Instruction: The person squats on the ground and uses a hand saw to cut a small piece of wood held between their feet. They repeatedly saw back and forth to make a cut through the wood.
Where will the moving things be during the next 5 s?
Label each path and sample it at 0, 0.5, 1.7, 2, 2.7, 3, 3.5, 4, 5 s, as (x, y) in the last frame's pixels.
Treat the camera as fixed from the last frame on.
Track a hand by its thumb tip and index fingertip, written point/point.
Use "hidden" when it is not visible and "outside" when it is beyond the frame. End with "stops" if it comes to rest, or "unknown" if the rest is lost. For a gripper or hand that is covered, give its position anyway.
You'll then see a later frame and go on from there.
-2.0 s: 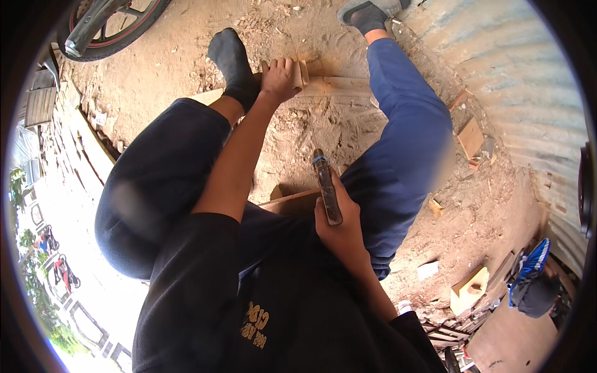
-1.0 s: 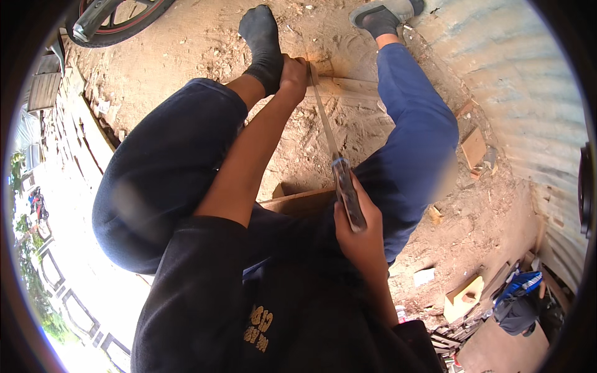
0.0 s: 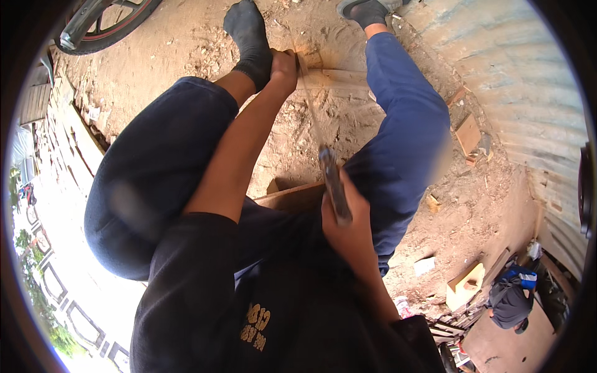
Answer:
hand saw with dark handle: (325, 151) (334, 177) (328, 142) (329, 160) (333, 151) (333, 154) (341, 188) (337, 145) (337, 145)
right hand: (332, 199)/(342, 164) (337, 221)/(349, 187) (336, 200)/(347, 164) (334, 213)/(347, 175) (336, 213)/(349, 175) (340, 215)/(349, 177) (346, 233)/(356, 199) (347, 194)/(354, 160) (345, 193)/(356, 155)

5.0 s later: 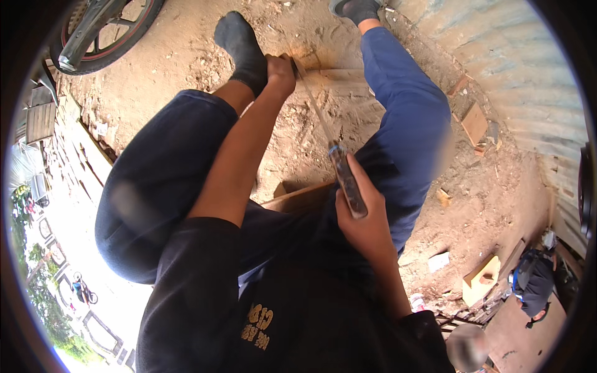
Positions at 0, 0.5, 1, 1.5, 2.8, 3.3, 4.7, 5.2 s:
hand saw with dark handle: (334, 145) (348, 181) (334, 156) (343, 165) (340, 161) (346, 178) (341, 180) (333, 174)
left hand: (289, 82)/(284, 63) (283, 79)/(276, 60) (285, 74)/(280, 58) (285, 79)/(281, 63) (285, 84)/(279, 65) (282, 84)/(278, 64) (281, 83)/(279, 59) (276, 86)/(272, 63)
right hand: (346, 193)/(353, 154) (357, 225)/(366, 185) (348, 209)/(356, 168) (354, 215)/(361, 174) (351, 209)/(359, 169) (356, 225)/(362, 187) (339, 233)/(360, 186) (334, 226)/(351, 186)

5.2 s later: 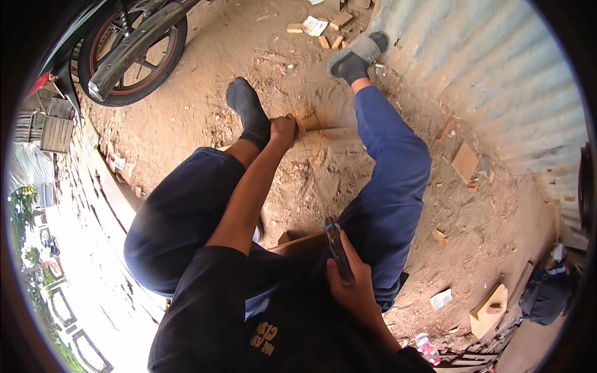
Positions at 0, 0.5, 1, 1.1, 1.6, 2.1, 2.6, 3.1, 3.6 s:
hand saw with dark handle: (330, 221) (337, 233) (325, 211) (331, 230) (327, 206) (337, 236) (331, 211) (339, 233) (328, 201)
left hand: (288, 145)/(285, 123) (298, 142)/(298, 123) (300, 137)/(291, 123) (301, 133)/(295, 121) (299, 136)/(294, 119) (296, 136)/(291, 120) (290, 141)/(288, 118) (292, 139)/(288, 119) (299, 138)/(292, 120)
right hand: (330, 264)/(345, 231) (340, 269)/(354, 240) (330, 250)/(340, 222) (335, 265)/(347, 236) (329, 242)/(342, 213) (335, 272)/(351, 239) (331, 258)/(344, 225) (338, 267)/(352, 233) (332, 248)/(344, 214)

